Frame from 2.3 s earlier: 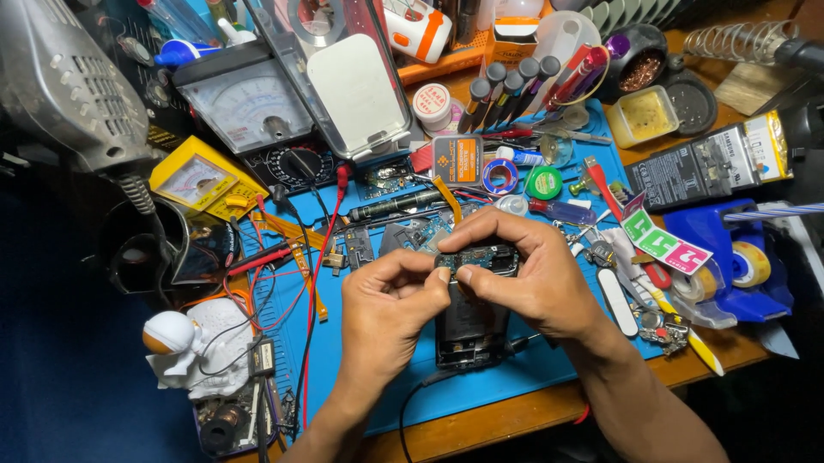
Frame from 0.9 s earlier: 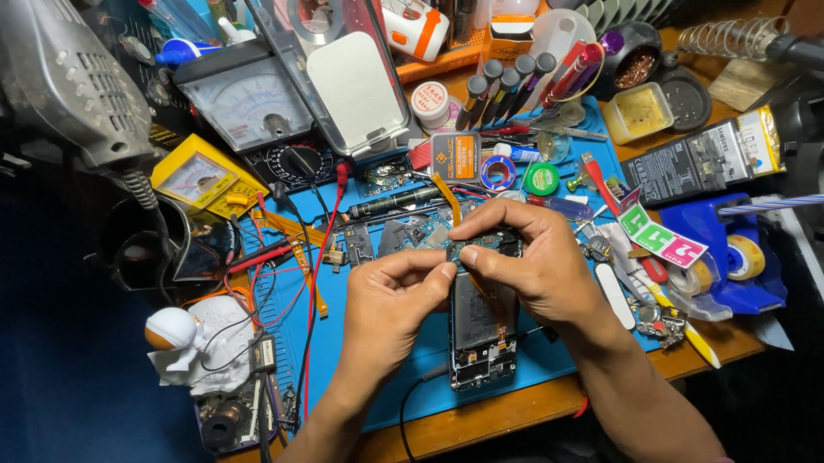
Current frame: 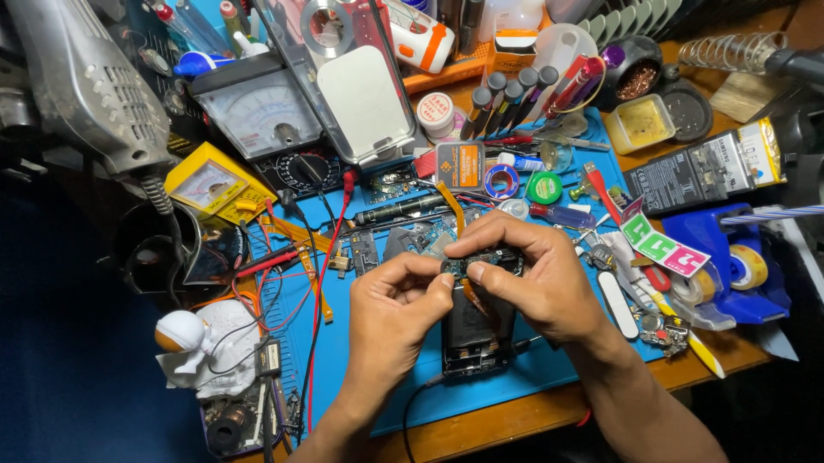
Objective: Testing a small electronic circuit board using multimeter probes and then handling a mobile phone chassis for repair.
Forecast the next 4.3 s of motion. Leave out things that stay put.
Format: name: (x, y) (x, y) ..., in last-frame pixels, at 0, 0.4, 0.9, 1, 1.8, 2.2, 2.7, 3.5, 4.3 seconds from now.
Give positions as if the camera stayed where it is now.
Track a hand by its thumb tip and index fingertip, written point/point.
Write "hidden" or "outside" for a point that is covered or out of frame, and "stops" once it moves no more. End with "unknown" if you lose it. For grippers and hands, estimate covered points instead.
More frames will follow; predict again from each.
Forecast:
opened phone chassis with battery: (478, 313) (480, 314) (477, 321) (476, 320) (499, 326) (505, 330) (493, 313) (496, 306) (513, 299)
left hand: (452, 277)/(453, 282) (454, 279)/(453, 282) (446, 275)/(441, 287) (445, 275)/(442, 285) (467, 283)/(474, 266) (473, 285)/(487, 276) (475, 324)/(476, 253) (478, 325)/(480, 252) (482, 323)/(486, 239)
right hand: (471, 268)/(453, 253) (472, 269)/(454, 252) (464, 265)/(447, 251) (463, 265)/(446, 251) (490, 262)/(480, 240) (494, 261)/(482, 244) (489, 249)/(479, 225) (491, 252)/(483, 229) (507, 242)/(497, 216)

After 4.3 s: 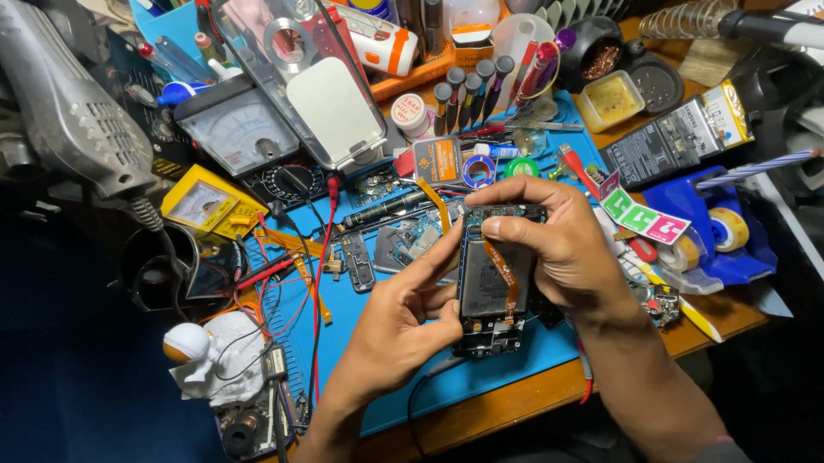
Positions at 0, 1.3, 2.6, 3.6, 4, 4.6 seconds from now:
opened phone chassis with battery: (497, 279) (506, 274) (391, 244) (472, 347) (470, 352) (445, 363)
left hand: (469, 305)/(466, 224) (478, 311)/(473, 230) (357, 259)/(341, 205) (457, 339)/(469, 303) (447, 333)/(466, 295) (460, 412)/(470, 323)
right hand: (485, 225)/(475, 202) (497, 212)/(486, 188) (547, 273)/(550, 238) (572, 317)/(548, 271) (583, 317)/(553, 287) (496, 356)/(483, 312)

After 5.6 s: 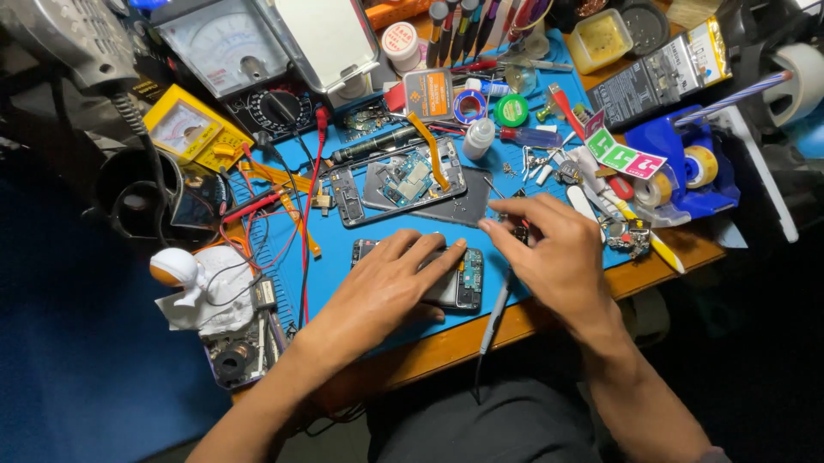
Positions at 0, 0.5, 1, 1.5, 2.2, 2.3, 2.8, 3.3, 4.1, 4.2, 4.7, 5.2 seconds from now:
orange flex ribbon cable: (431, 145) (431, 140) (424, 215) (427, 261) (432, 261) (433, 260) (440, 259) stops
left hand: (437, 315)/(462, 245) (443, 321)/(456, 249) (436, 290)/(427, 264) (423, 269)/(414, 243) (410, 273)/(414, 254) (413, 270)/(420, 254) (443, 283)/(451, 254) (430, 273)/(452, 252) stops
right hand: (483, 223)/(490, 206) (443, 179)/(447, 170) (456, 221)/(458, 227) (452, 258)/(452, 261) (478, 262)/(470, 259) (479, 263)/(470, 258) (472, 271)/(475, 249) (477, 278)/(465, 259) (484, 279)/(469, 260) (487, 282)/(470, 260) (487, 282)/(470, 259) (494, 275)/(472, 252)

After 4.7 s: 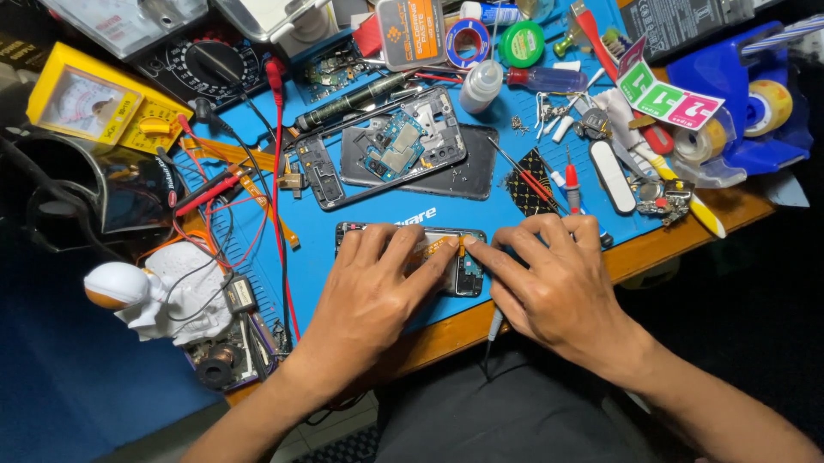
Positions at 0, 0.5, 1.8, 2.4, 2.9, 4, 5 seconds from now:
orange flex ribbon cable: (439, 244) (439, 244) (420, 251) (420, 251) (420, 251) (413, 255) (431, 265)
left hand: (417, 268)/(450, 239) (419, 268)/(448, 240) (346, 284)/(345, 262) (360, 320)/(339, 270) (388, 340)/(365, 299) (378, 320)/(336, 272) (378, 324)/(306, 268)
right hand: (490, 268)/(469, 243) (499, 261)/(472, 235) (484, 267)/(466, 253) (545, 214)/(536, 209) (482, 261)/(468, 246) (445, 298)/(427, 225) (426, 329)/(439, 224)

